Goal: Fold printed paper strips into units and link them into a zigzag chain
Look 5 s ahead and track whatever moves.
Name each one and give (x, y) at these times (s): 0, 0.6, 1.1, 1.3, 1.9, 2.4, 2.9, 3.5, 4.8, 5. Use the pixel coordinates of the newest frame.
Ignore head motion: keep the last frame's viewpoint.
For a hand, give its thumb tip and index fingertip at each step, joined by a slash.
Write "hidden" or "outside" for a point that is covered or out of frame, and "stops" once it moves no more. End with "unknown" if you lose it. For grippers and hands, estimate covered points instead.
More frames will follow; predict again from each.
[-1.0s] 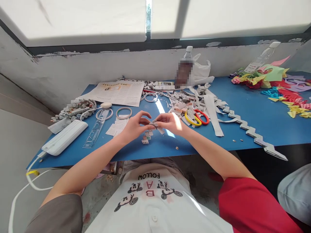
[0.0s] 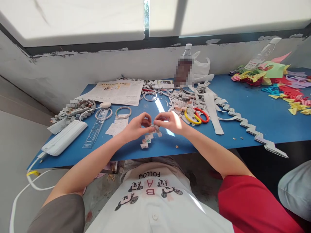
short zigzag paper chain: (148, 137) (149, 134) (151, 129) (146, 130) (148, 131) (149, 131) (151, 129) stops
left hand: (157, 129)/(151, 124) (156, 126)/(149, 121) (152, 118)/(150, 116) (150, 116)/(149, 114) (152, 118)/(150, 116) (154, 119)/(152, 117) (151, 125)/(153, 123) (151, 124)/(154, 123) (153, 119)/(151, 121) (151, 117)/(150, 119)
right hand: (154, 123)/(155, 125) (154, 116)/(155, 120) (155, 121)/(154, 119) (154, 127)/(150, 120) (152, 119)/(155, 117) (153, 119)/(155, 119) (158, 125)/(156, 125) (158, 125)/(156, 125) (153, 124)/(153, 124) (152, 122)/(153, 120)

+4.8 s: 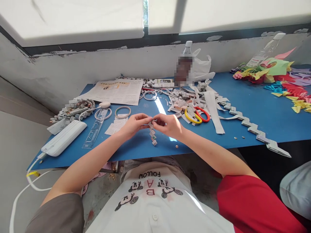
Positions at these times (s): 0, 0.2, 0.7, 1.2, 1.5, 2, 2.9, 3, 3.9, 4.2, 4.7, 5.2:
short zigzag paper chain: (153, 133) (152, 131) (152, 132) (152, 134) (148, 133) (148, 133) (148, 134) (148, 134) (150, 135) (147, 129) (147, 129) (144, 133)
left hand: (153, 119)/(151, 121) (150, 117)/(150, 119) (152, 117)/(150, 119) (153, 119)/(152, 122) (152, 119)/(151, 120) (152, 121)/(151, 120) (150, 120)/(150, 122) (149, 122)/(149, 123) (148, 123)/(147, 122) (153, 129)/(151, 122) (151, 125)/(152, 127) (152, 121)/(152, 125)
right hand: (153, 124)/(152, 124) (151, 122)/(152, 119) (153, 121)/(156, 124) (154, 126)/(160, 127) (152, 122)/(155, 125) (150, 122)/(152, 118) (152, 124)/(152, 122) (153, 125)/(152, 123) (150, 127)/(153, 122) (151, 122)/(156, 121) (153, 122)/(154, 125) (152, 120)/(153, 121)

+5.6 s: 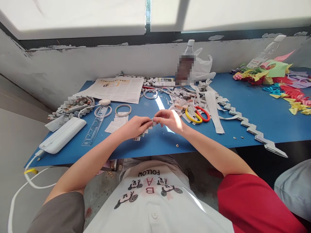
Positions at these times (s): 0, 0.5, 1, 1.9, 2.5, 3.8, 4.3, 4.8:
short zigzag paper chain: (144, 132) (144, 133) (145, 135) (148, 128) (150, 124) (150, 117) stops
left hand: (153, 123)/(152, 130) (152, 126)/(153, 130) (153, 129)/(152, 133) (153, 114)/(155, 124) (157, 124)/(155, 127) (149, 116)/(152, 119) (154, 121)/(148, 128) (154, 119)/(151, 127)
right hand: (152, 119)/(154, 122) (153, 122)/(152, 125) (154, 125)/(155, 126) (153, 118)/(158, 120) (151, 120)/(154, 119) (158, 108)/(162, 115) (158, 109)/(161, 116) (155, 113)/(156, 114)

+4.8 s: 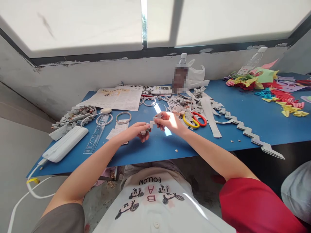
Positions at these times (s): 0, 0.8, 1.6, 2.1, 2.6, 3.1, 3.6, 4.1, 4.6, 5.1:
short zigzag paper chain: (151, 125) (154, 119) (151, 117) (151, 115) (145, 121) (146, 126) stops
printed paper strip: (115, 133) (115, 133) (115, 133) (115, 133) (115, 133) (121, 139) (121, 139) (141, 137) (149, 141) (149, 141)
left hand: (153, 125)/(150, 133) (150, 126)/(150, 121) (145, 123)/(148, 114) (144, 117)/(143, 111) (139, 116)/(140, 112) (126, 136)/(126, 133) (125, 137)/(121, 134) (148, 133)/(146, 136) (147, 139)/(145, 138) (141, 141)/(143, 141)
right hand: (154, 120)/(155, 121) (160, 119)/(160, 117) (161, 120)/(159, 116) (161, 113)/(160, 113) (151, 128)/(152, 123) (157, 119)/(157, 121) (155, 121)/(156, 124) (150, 135)/(148, 129) (153, 137)/(155, 137) (160, 139)/(157, 140)

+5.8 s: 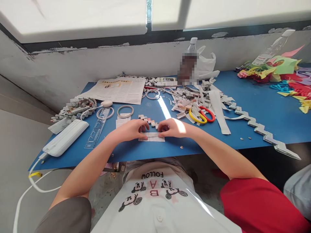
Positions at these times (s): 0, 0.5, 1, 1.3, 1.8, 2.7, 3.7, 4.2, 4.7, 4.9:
left hand: (150, 139)/(148, 132) (149, 135)/(149, 135) (150, 136)/(149, 133) (151, 137)/(151, 134) (144, 138)/(149, 141) (145, 138)/(148, 138) (148, 139)/(151, 137) (153, 151)/(153, 141) (154, 158)/(151, 142) (155, 152)/(150, 144)
right hand: (159, 137)/(159, 134) (160, 137)/(159, 132) (160, 137)/(161, 135) (161, 138)/(163, 136) (164, 135)/(161, 136) (162, 130)/(161, 132) (164, 133)/(162, 135) (161, 143)/(156, 141) (167, 146)/(159, 140) (163, 136)/(159, 136)

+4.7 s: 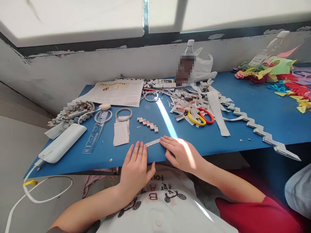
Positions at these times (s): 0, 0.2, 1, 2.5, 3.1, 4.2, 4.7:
printed paper strip: (153, 142) (153, 143) (154, 128) (151, 115) (157, 127) (154, 124) (153, 121)
left hand: (153, 162)/(150, 146) (154, 156)/(149, 147) (154, 128)/(154, 135) (154, 118)/(153, 124) (159, 127)/(151, 135) (156, 125)/(152, 127) (154, 123)/(151, 124)
right hand: (166, 149)/(158, 144) (162, 139)/(158, 139) (156, 131)/(154, 129) (153, 123)/(155, 118) (160, 125)/(160, 130) (157, 129)/(159, 127) (155, 124)/(155, 123)

